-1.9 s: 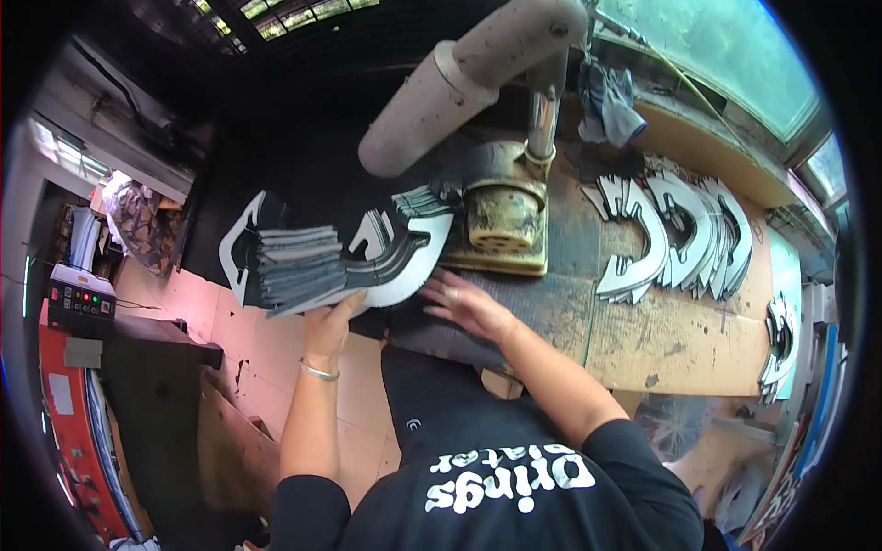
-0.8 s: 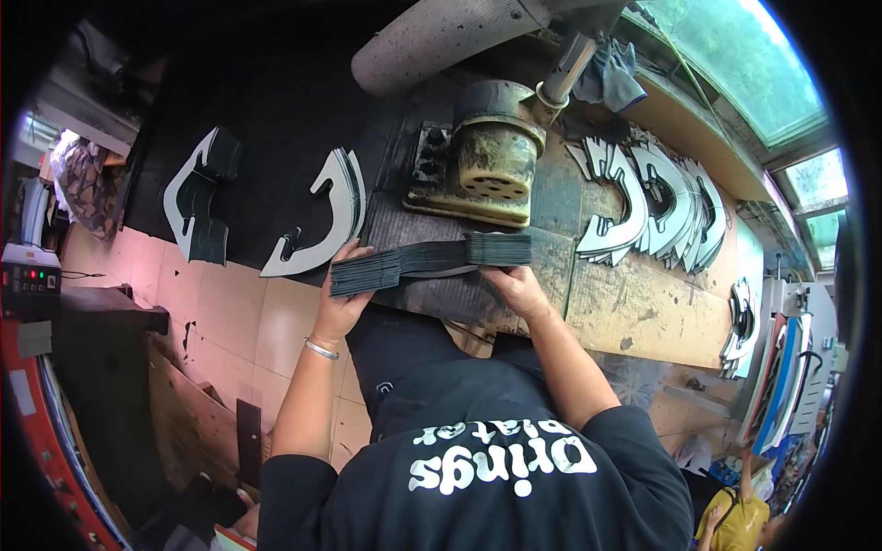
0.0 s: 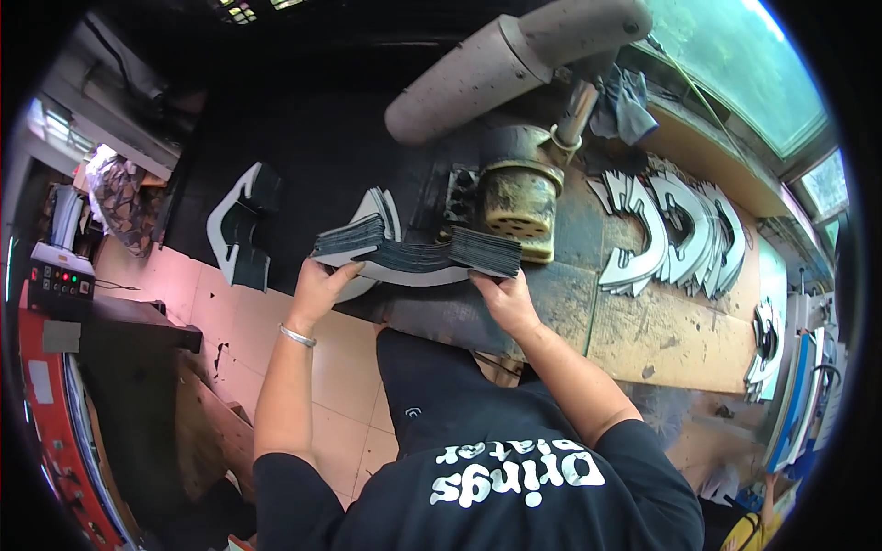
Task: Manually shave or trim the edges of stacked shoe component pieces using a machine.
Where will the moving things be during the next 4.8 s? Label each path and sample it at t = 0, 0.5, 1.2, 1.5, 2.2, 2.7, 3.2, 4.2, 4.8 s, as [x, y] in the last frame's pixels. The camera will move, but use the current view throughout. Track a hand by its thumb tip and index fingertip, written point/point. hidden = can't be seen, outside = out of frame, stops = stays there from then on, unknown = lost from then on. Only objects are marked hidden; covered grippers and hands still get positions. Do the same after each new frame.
stack of curved grey shoe pieces: [416, 262] [406, 226] [409, 177] [395, 158] [400, 156] [406, 159] [417, 160] [437, 170] [427, 188]
left hand: [360, 266]/[359, 256] [339, 222]/[346, 207] [343, 160]/[349, 149] [335, 127]/[339, 120] [331, 124]/[333, 113] [340, 128]/[341, 118] [346, 130]/[350, 123] [361, 144]/[372, 143] [351, 161]/[362, 158]
right hand: [473, 275]/[472, 261] [461, 236]/[463, 220] [457, 185]/[465, 167] [457, 145]/[465, 133] [479, 131]/[481, 118] [485, 130]/[489, 116] [496, 124]/[500, 108] unknown

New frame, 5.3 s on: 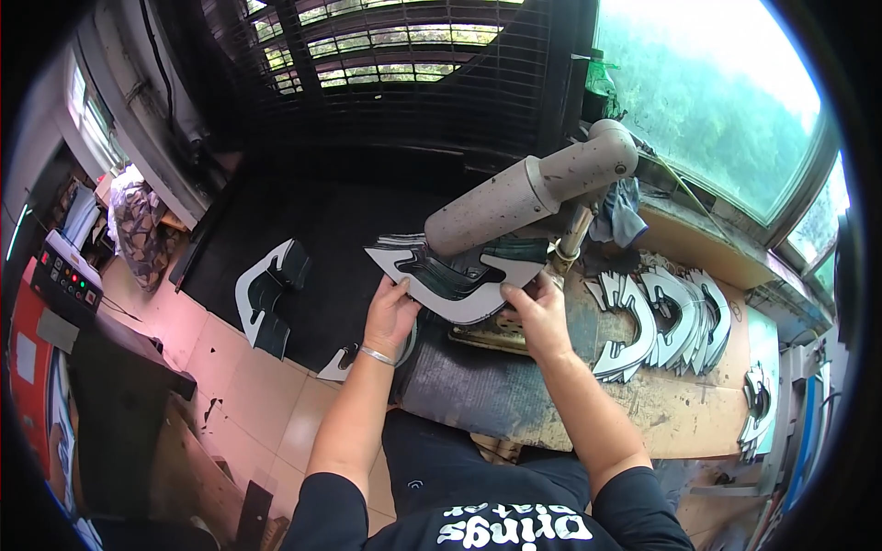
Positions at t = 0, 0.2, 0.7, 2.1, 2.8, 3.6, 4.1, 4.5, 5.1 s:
stack of curved grey shoe pieces: [455, 293] [456, 309] [484, 367] [440, 311] [452, 302] [470, 331] [460, 323] [440, 302] [445, 318]
left hand: [408, 281]/[411, 259] [414, 301]/[414, 277] [448, 374]/[446, 345] [397, 287]/[401, 268] [415, 270]/[421, 250] [437, 298]/[444, 280] unknown
right hand: [507, 287]/[511, 270] [508, 326]/[515, 309] [524, 397]/[527, 376] [485, 336]/[486, 320] [494, 341]/[494, 320] [509, 378]/[508, 362] [500, 370]/[498, 352] [477, 351]/[481, 333] [485, 370]/[484, 356]

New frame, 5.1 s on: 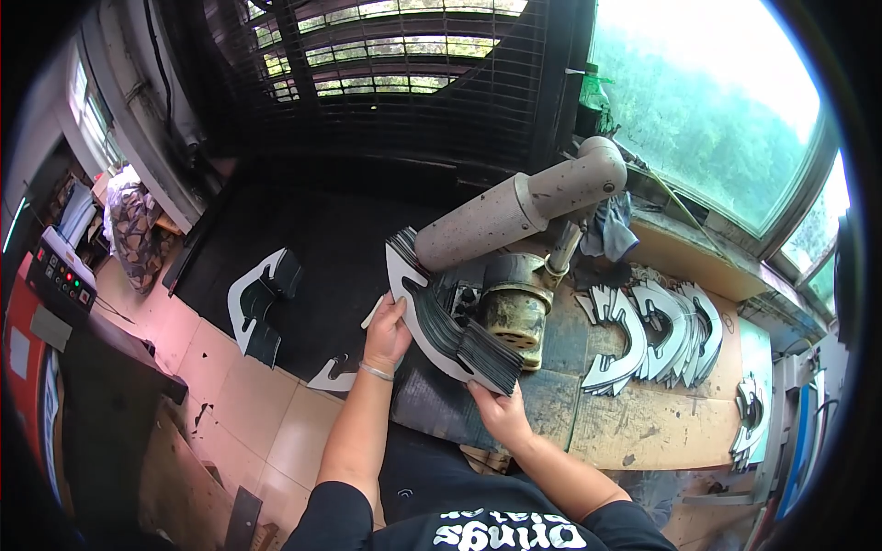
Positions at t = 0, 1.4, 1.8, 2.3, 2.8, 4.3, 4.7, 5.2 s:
stack of curved grey shoe pieces: [434, 331] [430, 321] [422, 321] [436, 350] [431, 344] [441, 365] [447, 359] [446, 334]
left hand: [402, 301]/[410, 283] [394, 295]/[401, 275] [387, 298]/[393, 275] [402, 319]/[408, 296] [396, 318]/[403, 294] [404, 337]/[411, 313] [409, 341]/[413, 322] [418, 335]/[418, 305]
right hand: [473, 383]/[472, 369] [468, 377]/[468, 361] [457, 386]/[460, 359] [468, 412]/[472, 384] [470, 404]/[474, 376] [484, 420]/[488, 395] [482, 381]/[496, 355] [482, 341]/[497, 323]

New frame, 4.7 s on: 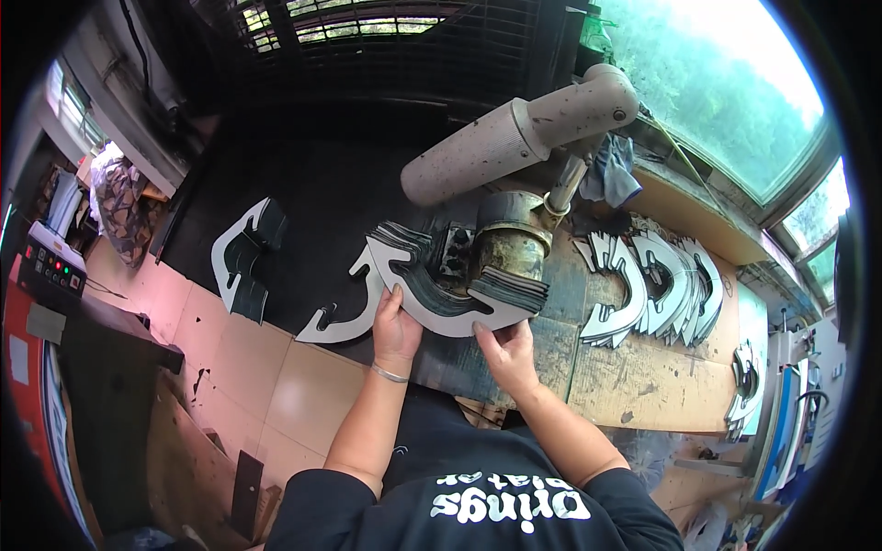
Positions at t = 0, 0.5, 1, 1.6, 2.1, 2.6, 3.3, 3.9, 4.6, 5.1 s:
stack of curved grey shoe pieces: [440, 304] [438, 278] [452, 244] [447, 244] [446, 262] [425, 273] [416, 298] [410, 296] [415, 228] [440, 205]
left hand: [399, 287]/[403, 266] [408, 279]/[407, 247] [426, 232]/[426, 203] [417, 236]/[416, 206] [403, 257]/[403, 228] [399, 276]/[395, 243] [391, 309]/[383, 281] [356, 316]/[351, 285] [353, 233]/[363, 221] [376, 206]/[380, 199]
right hand: [478, 328]/[492, 301] [477, 284]/[492, 265] [487, 260]/[507, 240] [483, 264]/[501, 244] [494, 259]/[510, 232] [471, 273]/[489, 246] [438, 310]/[446, 283] [439, 283]/[443, 265] [449, 202]/[455, 193] [471, 168]/[475, 151]

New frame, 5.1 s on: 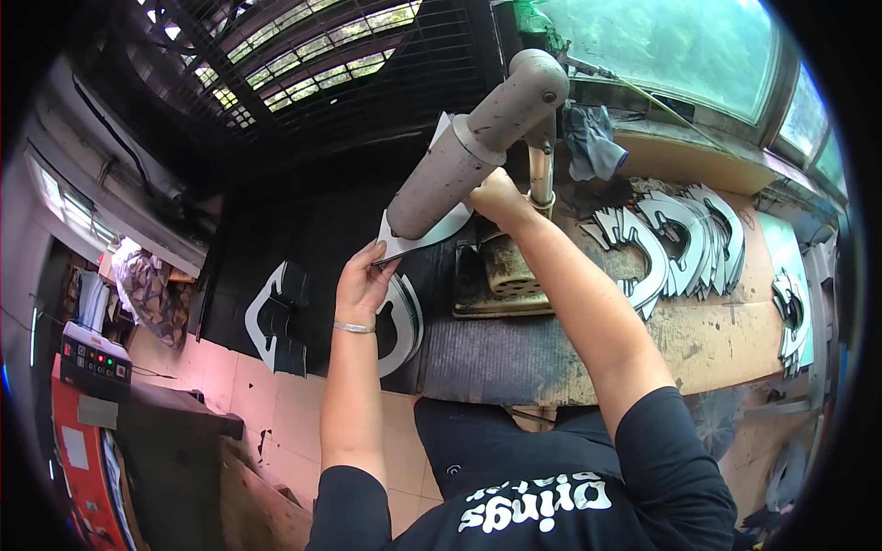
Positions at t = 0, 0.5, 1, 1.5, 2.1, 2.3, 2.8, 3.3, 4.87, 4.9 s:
stack of curved grey shoe pieces: [438, 229] [436, 232] [432, 242] [427, 256] [440, 232] [442, 230] [433, 248] [434, 244] [457, 349] [452, 349]
left hand: [379, 246]/[381, 239] [374, 254]/[380, 244] [371, 264]/[379, 248] [366, 279]/[374, 256] [375, 240]/[370, 221] [379, 237]/[371, 218] [368, 257]/[359, 236] [372, 263]/[379, 246] [418, 409]/[412, 384] [419, 414]/[412, 390]
right hand: [457, 186]/[457, 168] [452, 196]/[453, 178] [450, 209]/[452, 187] [448, 223]/[449, 198] [464, 202]/[467, 182] [468, 201]/[472, 180] [461, 220]/[465, 197] [456, 209]/[458, 192] [457, 336]/[455, 301] [454, 340]/[451, 306]

